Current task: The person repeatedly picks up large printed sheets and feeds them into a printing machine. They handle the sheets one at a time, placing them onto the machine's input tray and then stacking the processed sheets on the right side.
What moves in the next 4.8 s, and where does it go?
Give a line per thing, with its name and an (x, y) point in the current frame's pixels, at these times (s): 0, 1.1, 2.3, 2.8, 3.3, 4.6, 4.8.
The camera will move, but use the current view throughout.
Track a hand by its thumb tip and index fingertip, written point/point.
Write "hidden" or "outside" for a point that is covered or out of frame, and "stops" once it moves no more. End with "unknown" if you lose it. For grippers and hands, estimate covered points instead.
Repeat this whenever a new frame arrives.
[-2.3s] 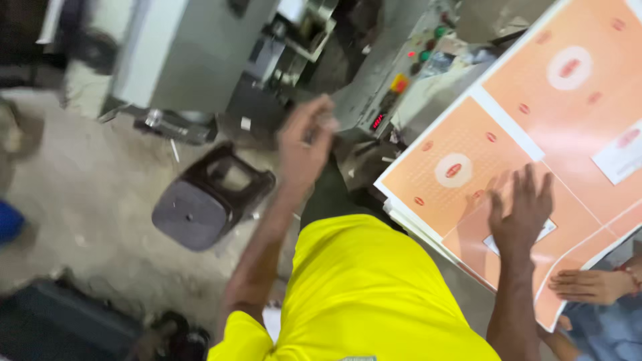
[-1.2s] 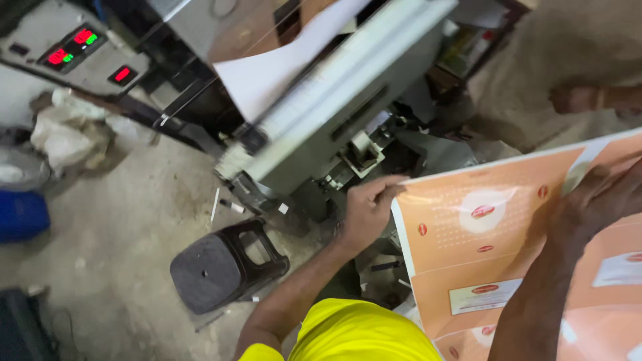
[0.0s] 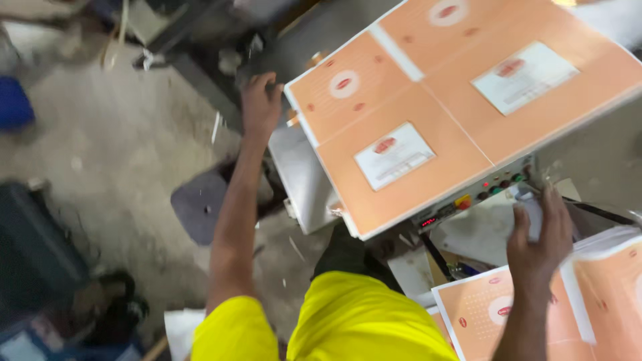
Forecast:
orange printed sheet: (572, 316) outside (457, 149) (430, 91) stops
orange printed sheet: hidden hidden (562, 311) (562, 311) (569, 358) (582, 232) (496, 162)
left hand: (283, 84)/(276, 71) (468, 292)/(474, 287) (323, 132)/(318, 123) (283, 74)/(278, 62) (436, 273)/(431, 251) (395, 121)/(394, 114) (355, 123)/(353, 119)
right hand: (518, 208)/(541, 192) (524, 308)/(561, 311) (423, 83)/(446, 54) (519, 218)/(541, 204) (483, 309)/(513, 306) (600, 105)/outside (465, 91)/(491, 69)

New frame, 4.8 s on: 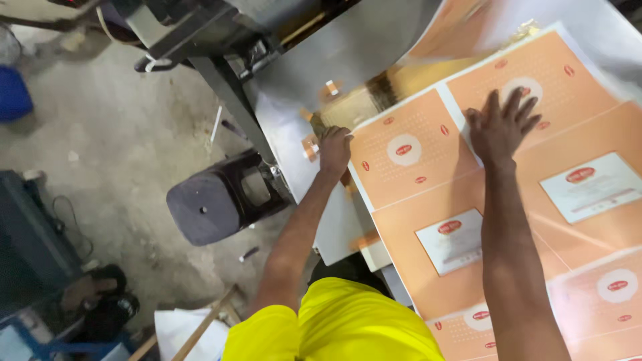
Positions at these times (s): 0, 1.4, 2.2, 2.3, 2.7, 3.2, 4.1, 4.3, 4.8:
orange printed sheet: (497, 180) hidden (388, 167) (388, 167) (388, 167) hidden hidden hidden hidden
orange printed sheet: (572, 321) (564, 354) outside (606, 319) (510, 182) (438, 139) hidden hidden (430, 139)
orange printed sheet: hidden hidden hidden hidden (556, 312) (556, 312) outside outside outside
left hand: (355, 131)/(353, 127) (423, 304)/(426, 296) (463, 276)/(474, 265) (432, 211)/(438, 200) (354, 131)/(351, 127) (305, 118)/(300, 110) (430, 275)/(430, 264) (433, 289)/(438, 281) (477, 313)/(484, 303)
right hand: (467, 104)/(494, 82) (470, 320)/(497, 315) outside outside (470, 97)/(501, 73) (428, 122)/(443, 96) (481, 320)/(505, 323) (486, 323)/(505, 324) outside

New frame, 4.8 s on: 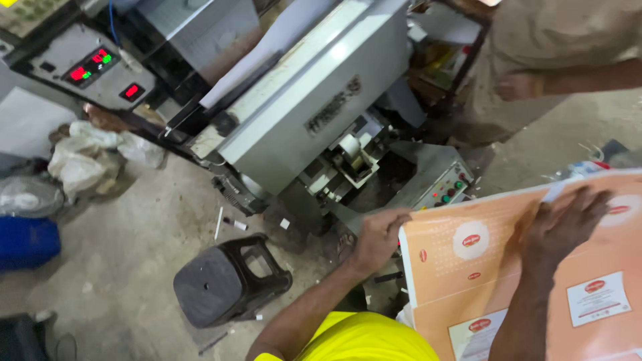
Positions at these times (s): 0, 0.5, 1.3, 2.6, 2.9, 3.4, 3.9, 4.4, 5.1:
orange printed sheet: (537, 281) (390, 127) (263, 57) (263, 57) (263, 57) (263, 57) hidden hidden hidden
orange printed sheet: hidden (561, 284) (561, 284) (548, 307) (529, 227) (433, 167) (381, 159) (293, 128) (293, 128)
orange printed sheet: hidden hidden hidden hidden hidden (492, 227) (492, 227) (492, 227) (583, 338)
left hand: (406, 216)/(409, 209) (321, 155)/(320, 155) (261, 158)/(256, 152) (427, 247)/(429, 242) (376, 175)/(378, 169) (315, 168)/(313, 165) (280, 172)/(277, 170) (297, 171)/(299, 163) (419, 285)/(418, 282)
right hand: (543, 201)/(590, 185) (413, 104)/(431, 84) (402, 151)/(406, 132) (516, 260)/(555, 249) (547, 146)/(594, 127) (385, 120)/(400, 103) (342, 142)/(341, 137) (460, 252)/(471, 237) (470, 298)/(493, 288)

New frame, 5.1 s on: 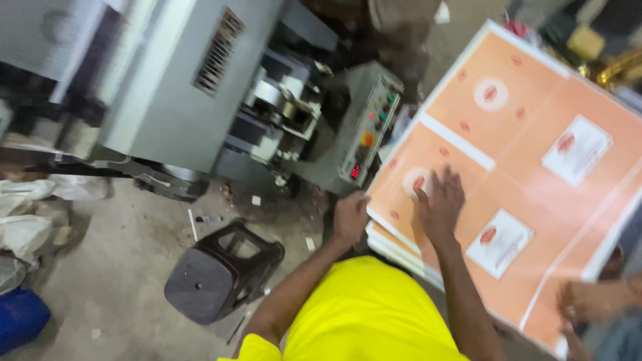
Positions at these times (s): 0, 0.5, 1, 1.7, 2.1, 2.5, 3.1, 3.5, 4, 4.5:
orange printed sheet: (502, 180) (384, 97) (246, 47) outside outside outside outside outside hidden hidden
orange printed sheet: hidden hidden (270, 65) (270, 65) (451, 156) (500, 192) (451, 152) (338, 55) (298, 89) (259, 73)
left hand: (367, 199)/(366, 198) (286, 117)/(287, 107) (237, 129)/(234, 129) (173, 135)/(164, 132) (296, 147)/(290, 143) (368, 209)/(367, 202) (327, 154)/(331, 140) (223, 94)/(226, 91) (224, 146)/(221, 145) (166, 125)/(157, 120)
right hand: (417, 191)/(434, 173) (443, 32)/outside (283, 55)/(288, 31) (317, 83)/(311, 60) (421, 198)/(427, 177) (411, 201)/(425, 180) (447, 93)/(485, 57) outside (250, 67)/(252, 39) (344, 104)/(343, 81)

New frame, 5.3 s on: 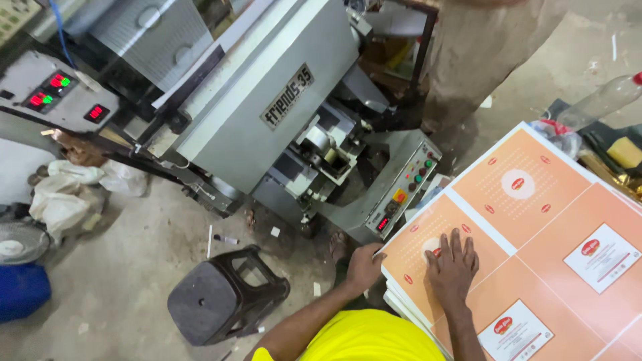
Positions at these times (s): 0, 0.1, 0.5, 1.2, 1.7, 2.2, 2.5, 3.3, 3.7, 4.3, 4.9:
orange printed sheet: (522, 259) (519, 259) (489, 225) (361, 127) (300, 120) (211, 47) (211, 47) (211, 47) (211, 47) hidden hidden
orange printed sheet: hidden hidden hidden (503, 235) (503, 235) (503, 235) (519, 264) (485, 225) (386, 123) (293, 115) (204, 70)
left hand: (384, 255)/(385, 248) (384, 254)/(384, 247) (373, 201)/(375, 193) (287, 165)/(285, 164) (253, 174)/(251, 171) (275, 168)/(274, 164) (388, 257)/(383, 243) (370, 199)/(373, 194) (295, 141)/(294, 139) (259, 177)/(254, 175) (251, 155)/(251, 152)
right hand: (429, 255)/(444, 237) (433, 252)/(448, 236) (475, 184)/(510, 163) (339, 111)/(351, 92) (319, 131)/(320, 107) (435, 239)/(443, 218) (427, 261)/(442, 243) (479, 179)/(513, 161) (390, 83)/(412, 58) (305, 124)/(309, 103) (442, 248)/(450, 230)

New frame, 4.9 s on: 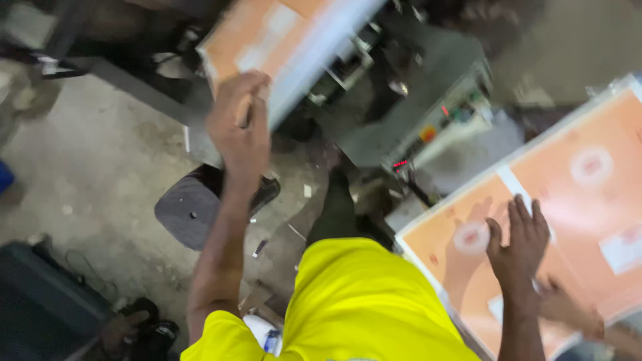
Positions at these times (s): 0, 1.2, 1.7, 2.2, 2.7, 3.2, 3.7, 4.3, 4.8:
orange printed sheet: (552, 236) (570, 229) (522, 108) (460, 104) (439, 99) (458, 145) (470, 140) (404, 62) (424, 90)
left hand: (262, 98)/(261, 92) (432, 186)/(442, 173) (331, 102)/(334, 94) (324, 147)/(324, 144) (318, 139)/(319, 138) (350, 146)/(346, 137) (465, 194)/(468, 179) (246, 106)/(251, 104) (283, 121)/(259, 111)
right hand: (491, 221)/(510, 205) (628, 153)/outside (506, 7)/outside (423, 88)/(445, 56) (459, 179)/(487, 169) (449, 192)/(460, 179) (404, 185)/(386, 196) (453, 170)/(451, 163) (463, 192)/(467, 187)

